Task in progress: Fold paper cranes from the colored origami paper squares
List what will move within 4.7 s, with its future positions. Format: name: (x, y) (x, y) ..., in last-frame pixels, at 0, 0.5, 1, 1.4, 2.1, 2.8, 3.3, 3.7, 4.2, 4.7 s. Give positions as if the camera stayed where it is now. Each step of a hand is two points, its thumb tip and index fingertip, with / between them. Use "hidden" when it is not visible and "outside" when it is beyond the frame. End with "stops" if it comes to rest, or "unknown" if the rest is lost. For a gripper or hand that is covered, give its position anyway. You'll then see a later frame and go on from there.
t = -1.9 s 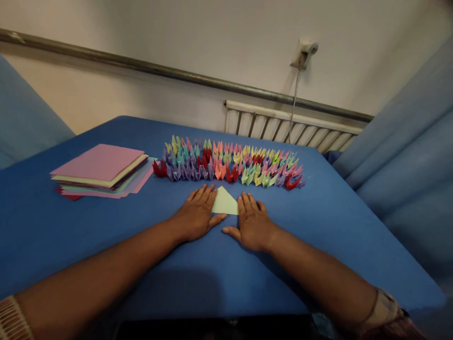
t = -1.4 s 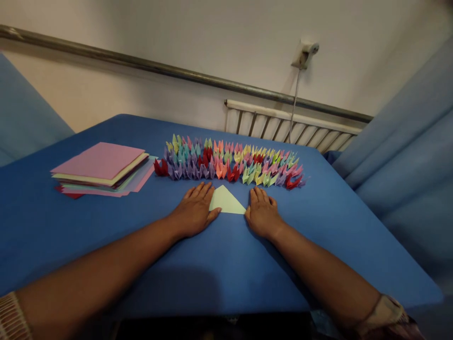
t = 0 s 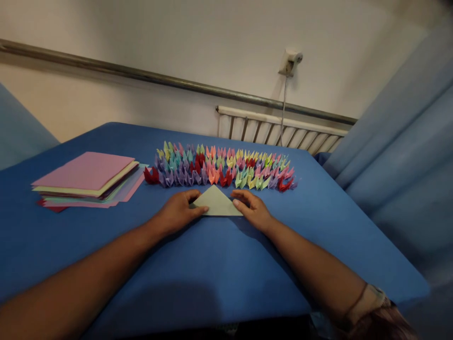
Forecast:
light green origami paper: (215, 203) (210, 206) (218, 215) (224, 213) (224, 207) stops
left hand: (211, 208)/(209, 204) (211, 201)/(217, 197) (213, 211)/(215, 209) (213, 239)/(221, 201) (211, 216)/(214, 215) (213, 214)/(218, 192) (227, 245)/(219, 207) (232, 245)/(228, 207) (225, 238)/(219, 202) (216, 237)/(209, 205)
right hand: (233, 203)/(231, 194) (234, 205)/(232, 189) (231, 213)/(233, 200) (236, 212)/(235, 201) (238, 231)/(231, 201) (236, 211)/(235, 191) (217, 233)/(229, 203) (219, 230)/(226, 203) (221, 227)/(230, 200) (233, 214)/(241, 198)

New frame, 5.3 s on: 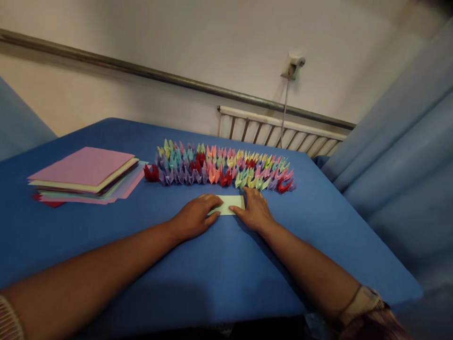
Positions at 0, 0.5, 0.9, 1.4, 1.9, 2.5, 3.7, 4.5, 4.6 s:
light green origami paper: (226, 205) (227, 205) (226, 206) (227, 205) (224, 211) (221, 221) (217, 207) stops
left hand: (219, 213)/(225, 207) (222, 217)/(227, 206) (220, 215)/(224, 207) (218, 215)/(224, 208) (213, 213)/(221, 207) (202, 221)/(209, 220) (203, 210)/(197, 216) (226, 246)/(225, 206) (223, 246)/(221, 206)
right hand: (231, 207)/(242, 188) (232, 210)/(242, 189) (232, 211)/(243, 190) (234, 211)/(243, 190) (228, 225)/(222, 197) (233, 217)/(225, 209) (233, 212)/(235, 205) (211, 241)/(211, 209) (210, 239)/(214, 207)

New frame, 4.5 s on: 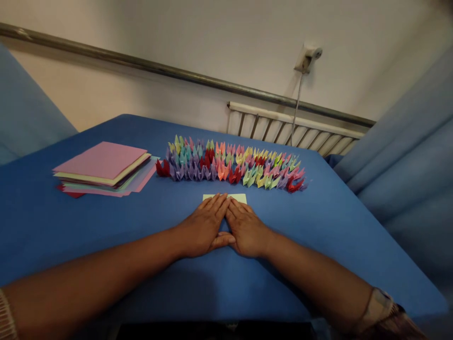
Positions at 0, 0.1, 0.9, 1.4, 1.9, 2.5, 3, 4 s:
light green origami paper: (226, 200) (224, 201) (225, 202) (223, 203) (223, 204) (224, 203) (225, 202) (229, 183)
left hand: (234, 242)/(233, 202) (231, 242)/(229, 202) (229, 251)/(228, 208) (217, 205)/(216, 188) (219, 205)/(217, 192) (215, 207)/(217, 191) (217, 204)/(221, 198) (220, 184)/(220, 184)
right hand: (219, 236)/(219, 205) (219, 234)/(222, 203) (223, 227)/(227, 201) (232, 207)/(238, 192) (231, 206)/(236, 202) (232, 209)/(234, 189) (230, 207)/(236, 184) (242, 189)/(240, 191)

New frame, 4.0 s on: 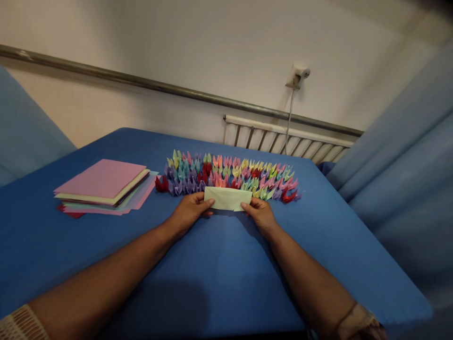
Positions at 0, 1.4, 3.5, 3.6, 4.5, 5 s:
light green origami paper: (228, 198) (228, 202) (234, 209) (233, 208) (228, 214) (226, 212)
left hand: (219, 201)/(219, 199) (223, 207)/(221, 202) (228, 213)/(222, 212) (226, 211)/(220, 211) (226, 210)/(220, 209) (217, 206)/(220, 200)
right hand: (240, 204)/(239, 205) (231, 213)/(229, 211) (223, 223)/(222, 218) (224, 229)/(222, 218) (232, 211)/(235, 214) (234, 210)/(234, 209)

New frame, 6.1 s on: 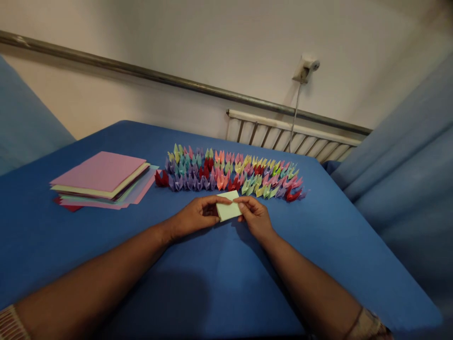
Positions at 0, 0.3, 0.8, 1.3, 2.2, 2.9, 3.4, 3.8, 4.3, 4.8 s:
light green origami paper: (229, 206) (228, 206) (230, 203) (227, 200) (228, 201) (227, 202) (228, 203) (226, 222) (234, 214) (232, 215)
left hand: (221, 223)/(232, 204) (226, 216)/(230, 206) (225, 220)/(231, 202) (223, 208)/(222, 205) (225, 203)/(219, 203) (224, 200)/(222, 207) (226, 203)/(224, 202) (226, 218)/(231, 205) (226, 221)/(232, 219) (227, 227)/(232, 217)
right hand: (239, 203)/(235, 203) (238, 204)/(235, 203) (240, 202)/(237, 201) (232, 216)/(232, 207) (234, 210)/(241, 200) (228, 213)/(234, 217) (227, 217)/(228, 214) (229, 216)/(233, 210) (237, 211)/(238, 203) (239, 230)/(235, 215)

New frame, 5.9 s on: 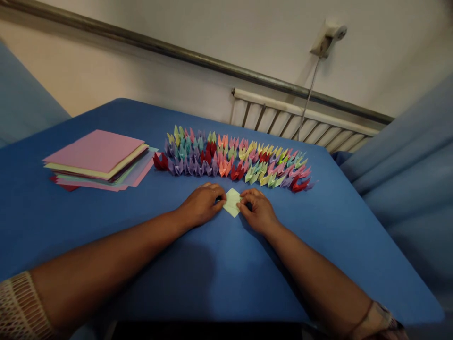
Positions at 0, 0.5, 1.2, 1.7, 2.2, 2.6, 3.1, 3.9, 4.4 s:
light green origami paper: (232, 202) (231, 202) (233, 203) (233, 201) (230, 199) (231, 198) (230, 197) (228, 191) (228, 193)
left hand: (224, 201)/(226, 203) (219, 200)/(222, 201) (235, 221)/(236, 212) (228, 210)/(233, 209) (221, 202)/(225, 203) (231, 211)/(231, 210) (232, 213)/(229, 208) (224, 195)/(222, 199) (223, 197)/(224, 196)
right hand: (239, 204)/(241, 208) (239, 206)/(235, 203) (238, 206)/(235, 202) (238, 208)/(236, 203) (240, 213)/(232, 204) (235, 216)/(231, 203) (233, 208)/(233, 203) (234, 197)/(235, 201) (235, 202)/(230, 197)

